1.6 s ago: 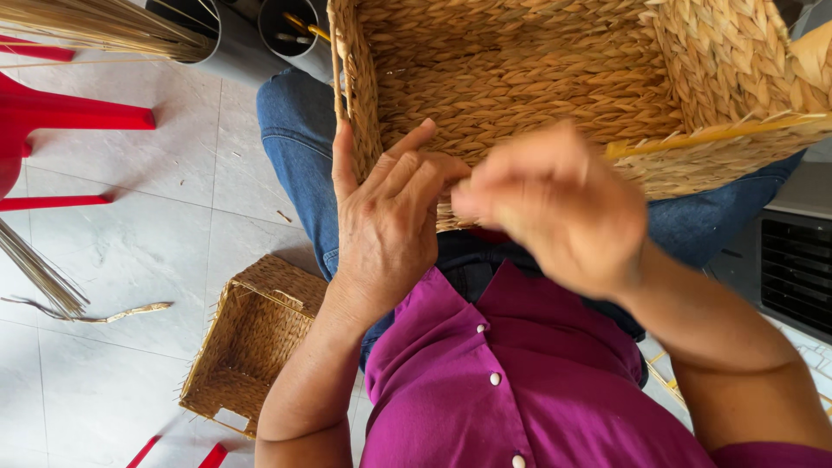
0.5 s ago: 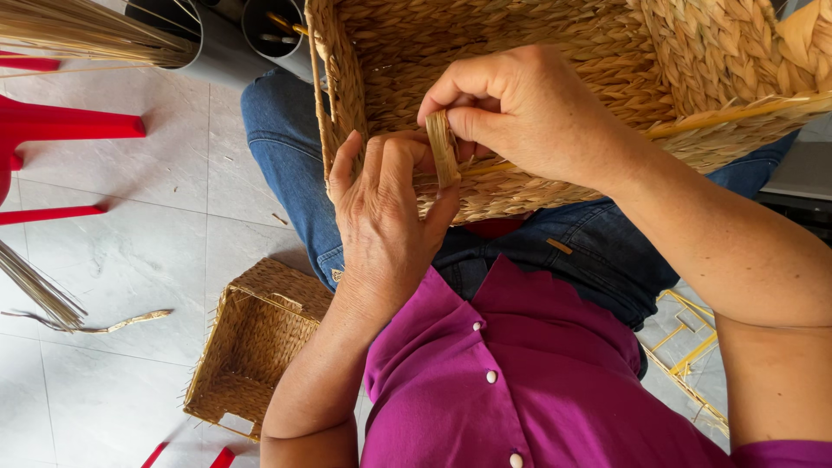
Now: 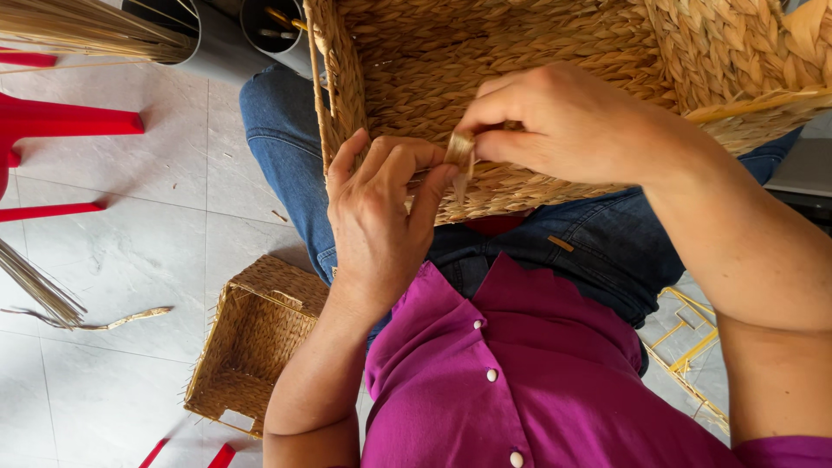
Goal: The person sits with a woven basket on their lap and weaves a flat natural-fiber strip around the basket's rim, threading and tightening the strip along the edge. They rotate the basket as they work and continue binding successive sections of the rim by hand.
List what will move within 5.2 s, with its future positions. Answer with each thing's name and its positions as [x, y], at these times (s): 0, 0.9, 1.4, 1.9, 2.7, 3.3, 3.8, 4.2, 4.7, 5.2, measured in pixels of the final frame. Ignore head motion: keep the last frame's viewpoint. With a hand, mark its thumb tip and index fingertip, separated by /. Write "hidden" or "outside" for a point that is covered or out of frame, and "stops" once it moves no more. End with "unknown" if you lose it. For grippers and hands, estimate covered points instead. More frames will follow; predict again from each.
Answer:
large rectangular woven basket: [533, 72] [534, 65] [533, 67] [541, 45] [537, 62] stops
short flat fiber strip: [460, 159] [480, 227] [496, 227] [442, 80] [457, 143] [469, 152] [486, 170] [502, 194] [504, 200] [475, 110]
left hand: [449, 166]/[435, 165] [446, 157]/[432, 160] [439, 178]/[462, 157] [461, 149]/[450, 157] [471, 172]/[446, 166] [455, 169]/[449, 163] [452, 149]/[443, 163] [457, 152]/[450, 159] [454, 168]/[469, 157] [481, 167]/[463, 158]
right hand: [472, 144]/[457, 124] [476, 220]/[465, 209] [495, 250]/[490, 236] [454, 104]/[427, 87] [463, 123]/[452, 107] [491, 151]/[484, 125] [495, 197]/[504, 191] [498, 188]/[494, 185] [505, 196]/[506, 191] [486, 107]/[451, 96]

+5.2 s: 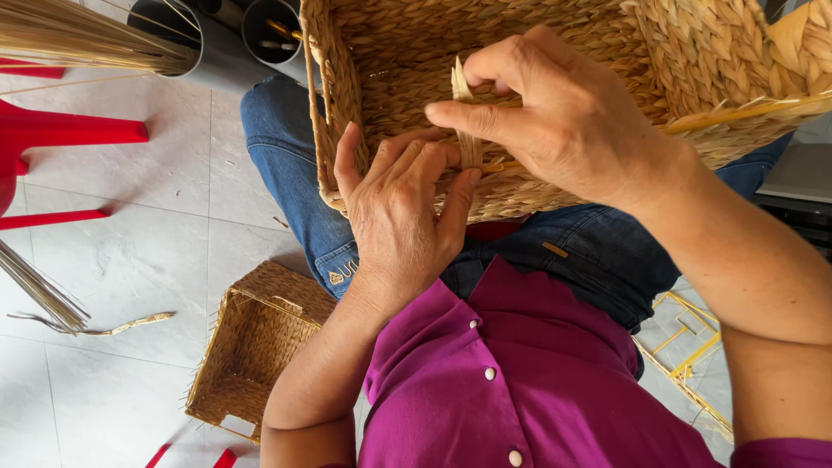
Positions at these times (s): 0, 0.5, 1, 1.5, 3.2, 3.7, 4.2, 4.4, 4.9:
large rectangular woven basket: [526, 72] [529, 71] [531, 73] [531, 75] [538, 72] [534, 77] [533, 74] [535, 65] [516, 85]
short flat fiber strip: [467, 117] [469, 154] [469, 167] [476, 162] [468, 141] [463, 145] [468, 143] [457, 144] [459, 215]
left hand: [474, 173]/[456, 164] [468, 184]/[449, 162] [468, 190]/[444, 165] [465, 171]/[454, 169] [536, 419]/[534, 399] unknown
right hand: [477, 115]/[443, 104] [471, 142]/[449, 129] [478, 163]/[469, 152] [506, 159]/[496, 138] [456, 159]/[482, 159] [451, 161]/[476, 159] [452, 161]/[477, 164] [443, 169]/[461, 165] outside

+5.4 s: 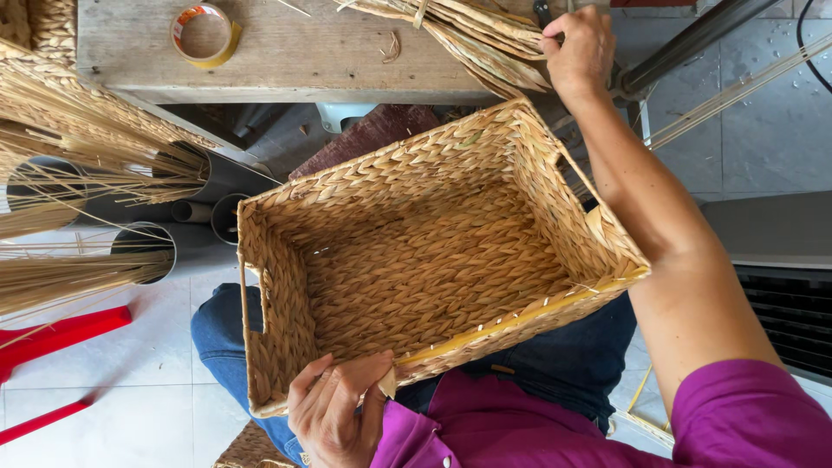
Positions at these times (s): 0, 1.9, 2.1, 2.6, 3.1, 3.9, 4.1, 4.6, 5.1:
large rectangular woven basket: [429, 254] [426, 236] [426, 236] [426, 236] [426, 236] [419, 241] [419, 233] [424, 227] [423, 226]
short flat fiber strip: [387, 381] [375, 401] [375, 401] [375, 401] [375, 401] [375, 401] [375, 401] [380, 394] [373, 362]
long flat fiber strip: hidden [481, 165] [507, 177] [483, 303] [536, 345] [515, 339] [514, 330] [489, 318] [495, 334]
left hand: [378, 373]/[381, 364] outside [434, 427]/[435, 385] [521, 367]/[526, 340] [555, 388]/[535, 359] [381, 354]/[379, 341] [397, 351]/[382, 339] [407, 327]/[390, 322] [406, 329]/[391, 323]
right hand: [522, 20]/[531, 7] [633, 258]/[625, 253] [597, 253]/[587, 241] [550, 299]/[530, 280] [523, 323]/[515, 313] [516, 324]/[507, 309] [514, 310]/[511, 298] [449, 331]/[439, 326] [423, 318]/[432, 302]

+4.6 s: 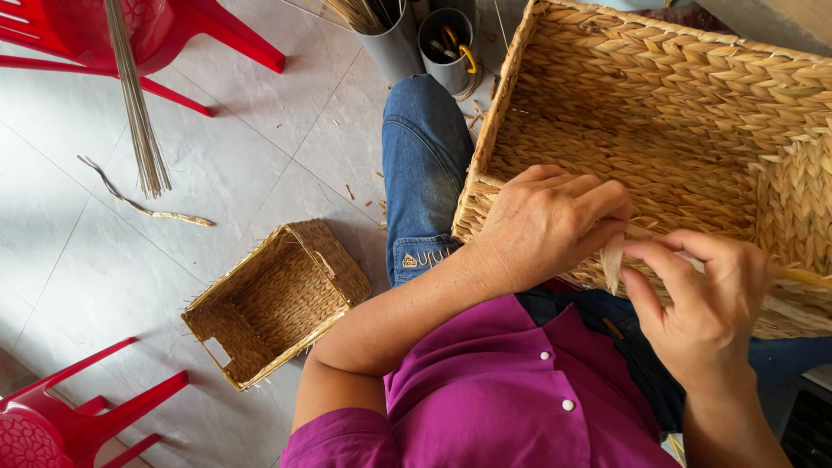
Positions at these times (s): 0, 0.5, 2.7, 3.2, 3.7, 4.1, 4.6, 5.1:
large rectangular woven basket: [676, 162] [677, 160] [657, 171] [665, 179] [666, 183] [669, 181] stops
short flat fiber strip: [612, 260] [648, 225] [649, 227] [649, 227] [649, 227] [649, 227] [649, 227] hidden
long flat fiber strip: [722, 279] [729, 296] [724, 129] [685, 134] [630, 147] [636, 151] [632, 420] [723, 408]
left hand: [624, 232]/[612, 216] [624, 232]/[614, 217] [608, 233]/[604, 225] [608, 235]/[606, 229] [606, 239]/[602, 225] [602, 228]/[592, 224] [611, 228]/[593, 224] [610, 236]/[612, 226]
right hand: [628, 269]/[639, 255] [635, 237]/[665, 228] unknown

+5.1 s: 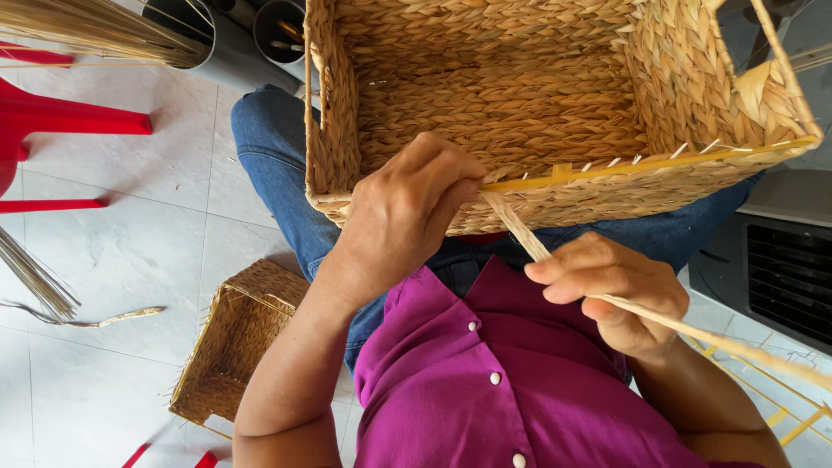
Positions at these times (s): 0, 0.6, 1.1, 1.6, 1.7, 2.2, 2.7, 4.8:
long flat fiber strip: [630, 307] [552, 27] [552, 35] [551, 41] [545, 49] [533, 63] [498, 97] hidden
left hand: [475, 182]/[473, 170] [482, 193]/[484, 170] [489, 170]/[481, 176] [505, 172]/[490, 174] [507, 169]/[492, 171] [492, 196]/[478, 183] [483, 186]/[478, 176] [488, 201]/[480, 184]
right hand: [593, 310]/[555, 289] outside unknown

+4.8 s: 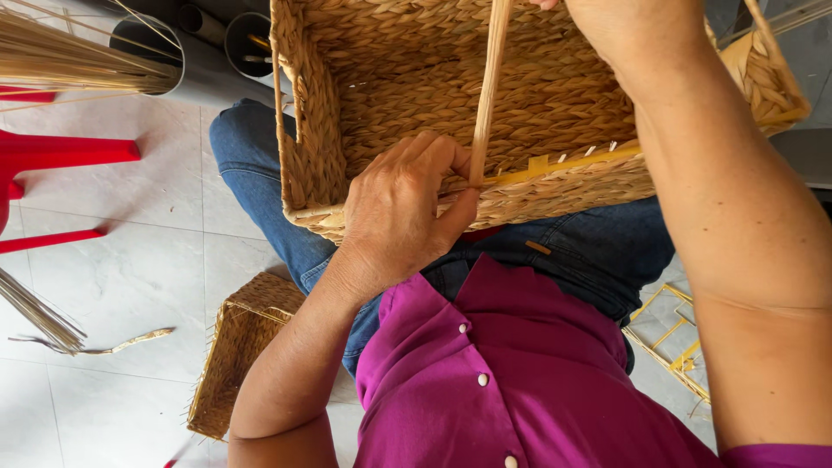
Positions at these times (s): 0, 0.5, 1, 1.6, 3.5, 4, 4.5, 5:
long flat fiber strip: hidden [528, 54] [493, 67] [480, 122] hidden [511, 66] [497, 109] [623, 320]
left hand: [470, 194]/[459, 178] [471, 196]/[465, 178] [471, 192]/[459, 169] [477, 174]/[463, 169] [492, 161]/[482, 165] [490, 163]/[477, 164] [493, 157]/[477, 162] [499, 156]/[474, 172]

